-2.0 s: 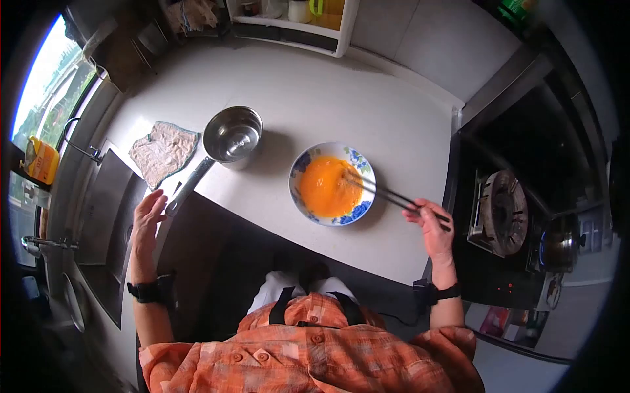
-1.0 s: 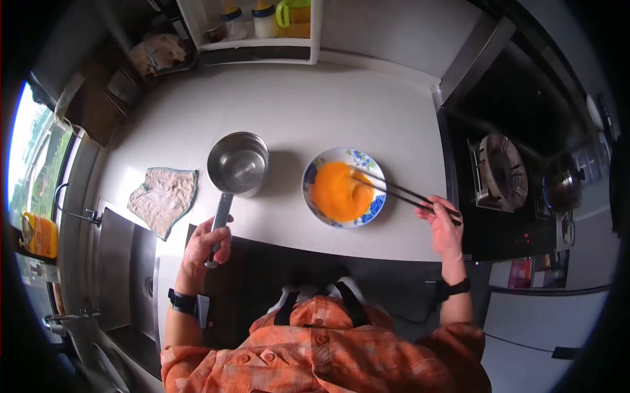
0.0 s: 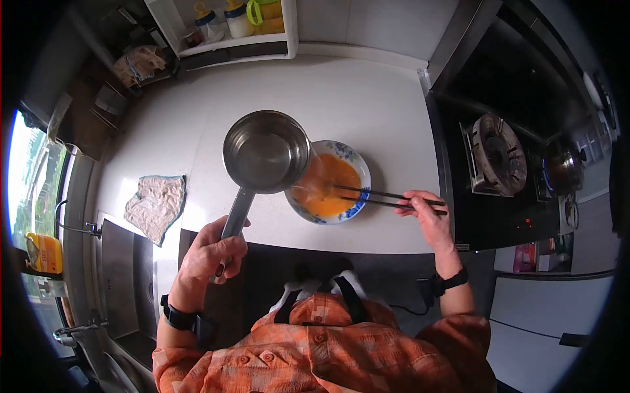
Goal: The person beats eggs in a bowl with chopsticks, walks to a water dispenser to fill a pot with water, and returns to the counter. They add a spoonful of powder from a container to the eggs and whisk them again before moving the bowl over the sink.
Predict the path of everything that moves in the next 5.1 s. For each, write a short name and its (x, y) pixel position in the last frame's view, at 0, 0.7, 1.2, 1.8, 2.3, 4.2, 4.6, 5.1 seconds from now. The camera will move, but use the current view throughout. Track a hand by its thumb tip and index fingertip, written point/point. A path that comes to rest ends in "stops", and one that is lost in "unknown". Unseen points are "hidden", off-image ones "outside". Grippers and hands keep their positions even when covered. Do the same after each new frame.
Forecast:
pair of black chopsticks: (390, 199) (397, 190) (388, 187) (390, 181) (392, 194) (393, 187) (403, 188) (389, 201)
small steel saucepan with long handle: (267, 153) (239, 148) (228, 146) stops
left hand: (241, 241)/(246, 228) (225, 216)/(232, 208) (215, 204)/(223, 198) (209, 231)/(218, 234) (251, 248)/(256, 252) unknown
right hand: (421, 193)/(411, 190) (421, 192)/(412, 188) (419, 190)/(409, 186) (424, 190)/(413, 187) (420, 192)/(410, 190) (424, 184)/(413, 181) (433, 186)/(422, 184) (419, 192)/(409, 189)

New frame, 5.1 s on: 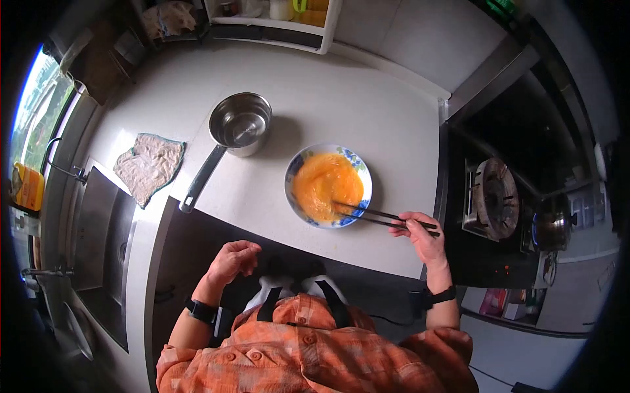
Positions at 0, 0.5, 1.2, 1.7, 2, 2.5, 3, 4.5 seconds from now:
pair of black chopsticks: (386, 218) (390, 210) (392, 196) (390, 197) (387, 210) (396, 201) (390, 208) (389, 210)
left hand: (254, 247)/(259, 251) (254, 247)/(258, 251) (192, 196)/(209, 207) (239, 218)/(245, 227) (249, 216)/(255, 226) unknown
right hand: (417, 216)/(407, 211) (422, 209)/(412, 205) (418, 212)/(407, 207) (423, 203)/(412, 198) (424, 207)/(413, 202) (424, 210)/(413, 206) (424, 208)/(414, 203) (418, 213)/(408, 208)

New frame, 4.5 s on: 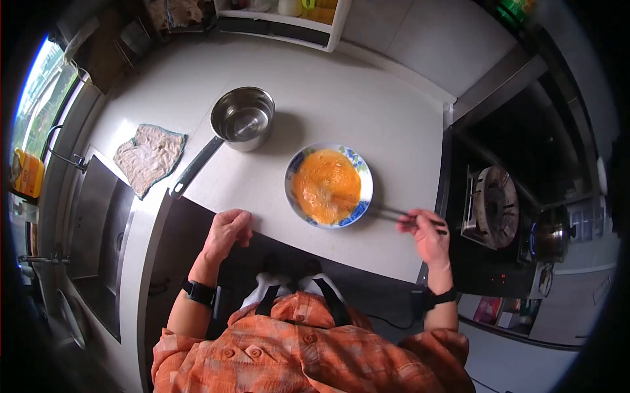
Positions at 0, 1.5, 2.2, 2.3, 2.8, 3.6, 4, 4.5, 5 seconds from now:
blue floral bowl of beaten eggs: (329, 186) (327, 188) (215, 259) (191, 272) (103, 285) (89, 273) stops
pair of black chopsticks: (389, 213) (386, 210) (262, 254) (226, 265) (103, 259) (82, 245) (86, 259) (81, 249) (82, 245)
left hand: (246, 213)/(251, 222) (295, 205)/(303, 179) (187, 282)/(185, 258) (160, 287)/(163, 271) (91, 298)/(94, 287) (81, 287)/(83, 278) stops
right hand: (418, 218)/(408, 212) (422, 205)/(410, 203) (300, 232)/(287, 233) (247, 249)/(239, 247) (102, 250)/(103, 250) (79, 237)/(82, 240) (79, 242)/(82, 245) (78, 241)/(81, 244) (78, 233)/(81, 235)

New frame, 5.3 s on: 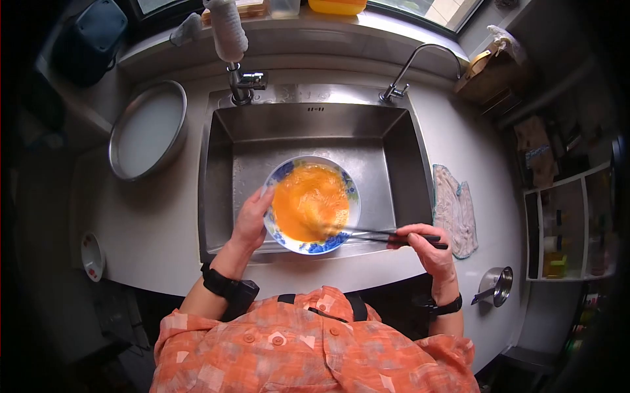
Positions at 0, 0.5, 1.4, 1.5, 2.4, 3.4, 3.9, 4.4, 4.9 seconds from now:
pair of black chopsticks: (384, 236) (389, 233) (391, 233) (390, 219) (392, 221) (388, 240) (393, 214) (391, 226) (384, 244)
right hand: (420, 228)/(408, 223) (418, 230)/(406, 225) (419, 231)/(407, 227) (423, 226)/(411, 221) (423, 226)/(412, 222) (419, 239)/(407, 237) (426, 231)/(414, 228) (423, 230)/(411, 227) (418, 237)/(406, 234)

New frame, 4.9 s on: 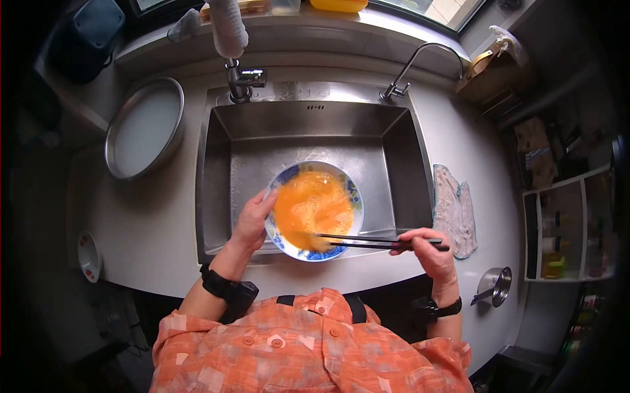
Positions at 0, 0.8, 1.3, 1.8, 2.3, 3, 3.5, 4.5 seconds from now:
pair of black chopsticks: (382, 243) (394, 216) (391, 231) (388, 243) (388, 238) (400, 233) (396, 214) (394, 214)
right hand: (417, 236)/(405, 233) (429, 228)/(416, 224) (424, 232)/(413, 227) (421, 233)/(409, 230) (423, 235)/(411, 232) (425, 233)/(413, 230) (426, 230)/(414, 227) (449, 221)/(434, 216)

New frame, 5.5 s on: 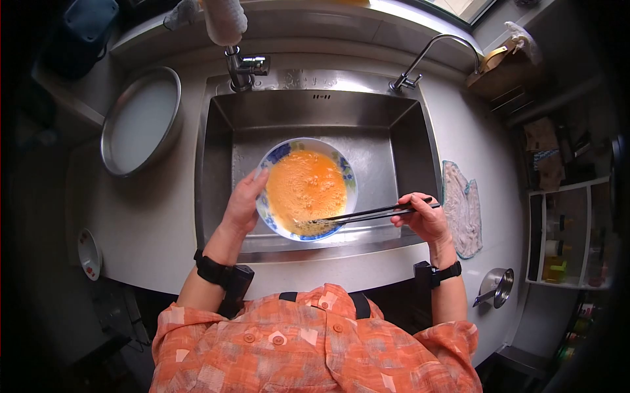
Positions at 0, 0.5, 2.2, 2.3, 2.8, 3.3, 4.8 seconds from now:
blue floral bowl of beaten eggs: (307, 189) (280, 169) hidden (289, 170) (290, 172) (296, 179) (297, 180)
pair of black chopsticks: (372, 213) (407, 192) (401, 189) (406, 182) (386, 203) (400, 158) (409, 174)
left hand: (265, 171)/(280, 167) (236, 163)/(250, 155) unknown
right hand: (415, 196)/(401, 201) (456, 189)/(444, 188) (423, 199)/(417, 195) (446, 203)/(436, 197) (430, 208)/(415, 206) (447, 186)/(436, 180) (450, 193)/(437, 188)

